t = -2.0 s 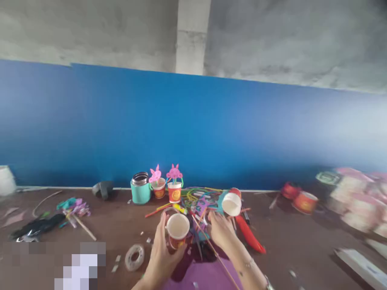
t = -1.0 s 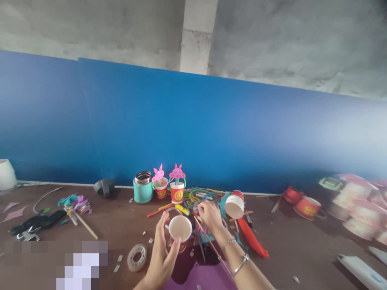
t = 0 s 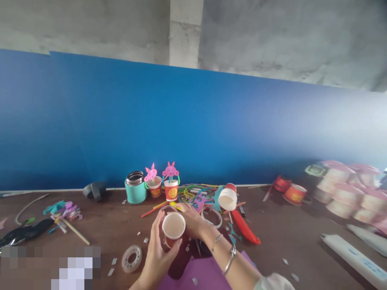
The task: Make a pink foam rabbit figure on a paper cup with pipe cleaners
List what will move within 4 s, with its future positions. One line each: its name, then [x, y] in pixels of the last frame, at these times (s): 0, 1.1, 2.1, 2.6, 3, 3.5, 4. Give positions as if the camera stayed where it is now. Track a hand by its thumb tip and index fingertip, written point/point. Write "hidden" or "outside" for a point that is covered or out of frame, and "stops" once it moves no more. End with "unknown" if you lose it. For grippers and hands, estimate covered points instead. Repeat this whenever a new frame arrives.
red paper cup: [174, 229] [174, 228] [167, 226] [163, 223] stops
bunch of green pipe cleaners: hidden hidden hidden hidden [199, 174] [210, 197] [189, 204]
thin tape ring: hidden [196, 210] [187, 219] stops
left hand: [176, 236]/[161, 212] [177, 237]/[162, 212] [169, 232]/[167, 219] [165, 230]/[164, 232] [164, 226]/[160, 212] [186, 200]/[193, 199] [185, 197]/[187, 202]
right hand: [176, 227]/[169, 215] [201, 199]/[209, 214] [199, 196]/[194, 199] [195, 189]/[191, 189] [200, 178]/[196, 174] [209, 194]/[199, 191] [210, 199]/[211, 209]

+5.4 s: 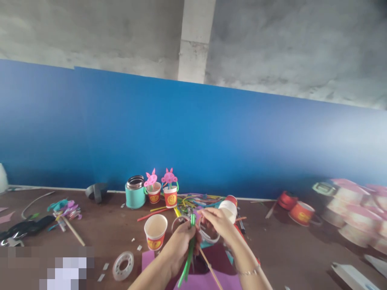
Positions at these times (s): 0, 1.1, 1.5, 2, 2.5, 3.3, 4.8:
bunch of green pipe cleaners: [190, 244] [186, 230] [187, 240] [177, 221] [182, 222] [182, 239] [189, 243]
pale blue-white pipe cleaner: hidden hidden [202, 213] [196, 214] [192, 220] [189, 224] hidden
left hand: [201, 224]/[198, 230] [191, 217]/[191, 221] [191, 224]/[190, 221] [191, 214]/[183, 214] [195, 215]/[191, 217] [195, 216]/[190, 218] [187, 215]/[194, 218]
right hand: [200, 209]/[198, 217] [186, 186]/[185, 186] [207, 193]/[206, 195] [204, 195]/[205, 200] [194, 201]/[196, 207] [203, 201]/[205, 207] [203, 211]/[202, 218]

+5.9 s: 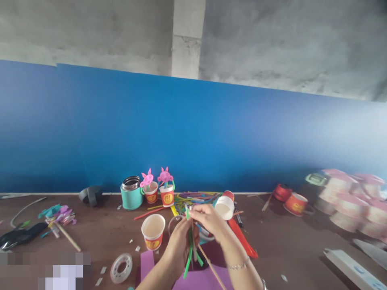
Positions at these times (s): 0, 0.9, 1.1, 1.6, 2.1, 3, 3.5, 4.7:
bunch of green pipe cleaners: [191, 242] [191, 223] [192, 223] [189, 220] [189, 220] [188, 219] [183, 241] [192, 242]
left hand: [195, 216]/[193, 223] [195, 217]/[201, 225] [197, 217]/[201, 227] [194, 215]/[199, 223] [194, 215]/[199, 223] [191, 214]/[196, 221] [184, 210]/[185, 211] [197, 215]/[197, 223]
right hand: [186, 211]/[191, 221] [194, 189]/[194, 187] [198, 189]/[199, 187] [197, 192]/[197, 190] [203, 192]/[203, 189] [202, 188]/[203, 185] unknown

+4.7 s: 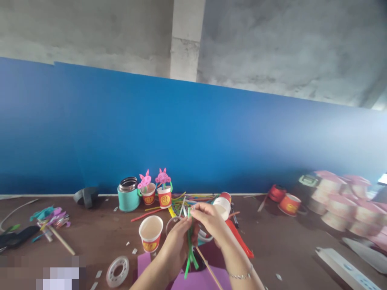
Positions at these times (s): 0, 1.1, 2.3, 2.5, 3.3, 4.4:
left hand: [195, 216]/[195, 224] [197, 216]/[198, 224] [196, 218]/[202, 225] [195, 216]/[203, 222] [199, 220]/[203, 223] [198, 219]/[200, 226]
right hand: [189, 210]/[192, 217] [189, 210]/[187, 204] unknown

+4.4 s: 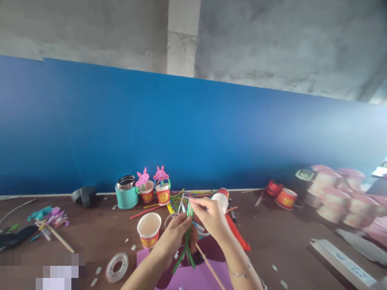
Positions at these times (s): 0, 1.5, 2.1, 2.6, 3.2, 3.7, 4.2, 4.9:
bunch of green pipe cleaners: [188, 234] [183, 245] [180, 238] [173, 232] [179, 233] [179, 233] [174, 229] [175, 234]
white tape roll: hidden hidden [200, 223] [187, 233] [189, 230] [189, 230] [189, 240] [198, 235]
left hand: [194, 215]/[197, 221] [195, 218]/[193, 230] [187, 235]/[186, 246] [177, 230]/[181, 240] [183, 231]/[183, 238] [185, 231]/[187, 227] [185, 225]/[184, 233] [188, 228]/[185, 235]
right hand: [191, 202]/[186, 199] [186, 208]/[184, 207] [201, 229]/[200, 231] [188, 225]/[188, 236] [189, 237]/[181, 240] [191, 237]/[184, 242] [194, 237]/[197, 249] [208, 226]/[207, 230]

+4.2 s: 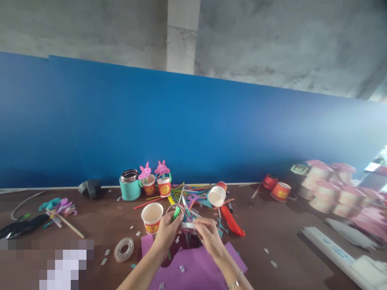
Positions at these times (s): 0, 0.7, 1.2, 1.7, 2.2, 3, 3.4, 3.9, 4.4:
bunch of green pipe cleaners: [175, 217] [176, 221] [176, 235] [177, 237] [177, 217] [183, 223] [181, 222] [187, 229] [186, 226]
white tape roll: [189, 226] [197, 222] [199, 223] [198, 222] [194, 214] [192, 217] [191, 217] [193, 220] [191, 213]
left hand: [185, 213]/[184, 221] [188, 216]/[186, 222] [189, 219]/[184, 224] [190, 224]/[188, 219] [188, 214]/[186, 207] [188, 226]/[191, 222] [187, 223]/[192, 218] [189, 232]/[197, 222] [188, 226]/[195, 218]
right hand: [194, 223]/[196, 234] [206, 214]/[206, 217] [206, 215]/[206, 217] [204, 211]/[204, 215] [199, 216]/[196, 222] [194, 227]/[185, 228] [193, 223]/[192, 232] [197, 229]/[199, 235] [192, 223]/[185, 208]

